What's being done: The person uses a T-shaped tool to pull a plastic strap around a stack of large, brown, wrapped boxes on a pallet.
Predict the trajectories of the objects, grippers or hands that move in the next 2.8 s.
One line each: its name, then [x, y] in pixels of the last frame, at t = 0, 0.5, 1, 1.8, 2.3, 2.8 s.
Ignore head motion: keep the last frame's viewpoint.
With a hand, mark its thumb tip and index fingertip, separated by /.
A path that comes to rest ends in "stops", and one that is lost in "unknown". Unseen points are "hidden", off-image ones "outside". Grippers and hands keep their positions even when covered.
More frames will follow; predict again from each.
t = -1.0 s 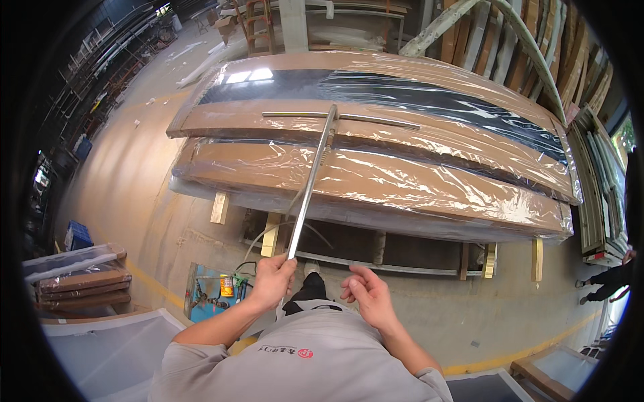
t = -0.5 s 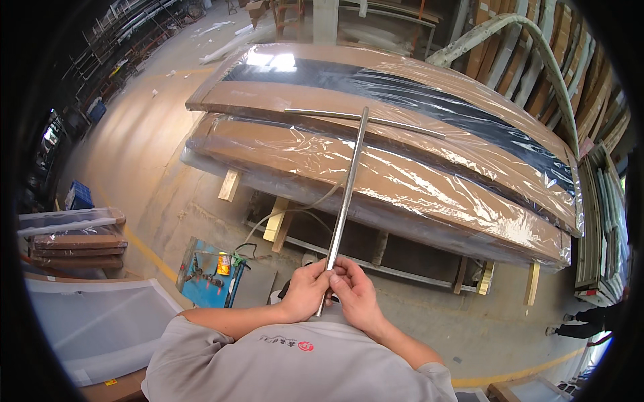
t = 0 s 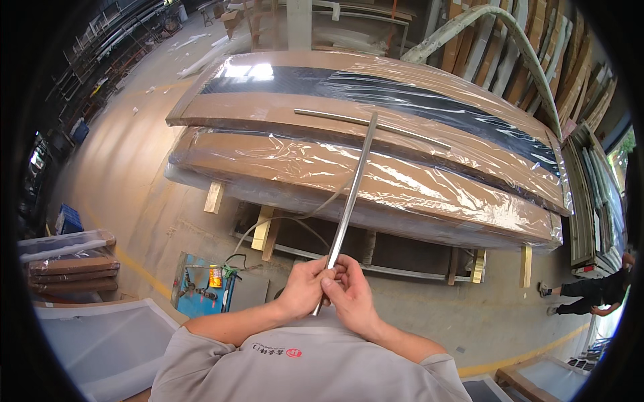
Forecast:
T-shaped metal tool with hose: [360, 171] [390, 151] [378, 121] [394, 84] [415, 94] [428, 102]
left hand: [334, 267]/[346, 267] [364, 247]/[369, 255] [317, 198]/[325, 208] [310, 209]/[316, 215] [304, 202]/[308, 205] [357, 228]/[357, 230]
right hand: [325, 281]/[333, 257] [375, 251]/[380, 230] [338, 192]/[353, 177] [397, 144]/[405, 133] [435, 166]/[439, 154] [447, 171]/[446, 154]

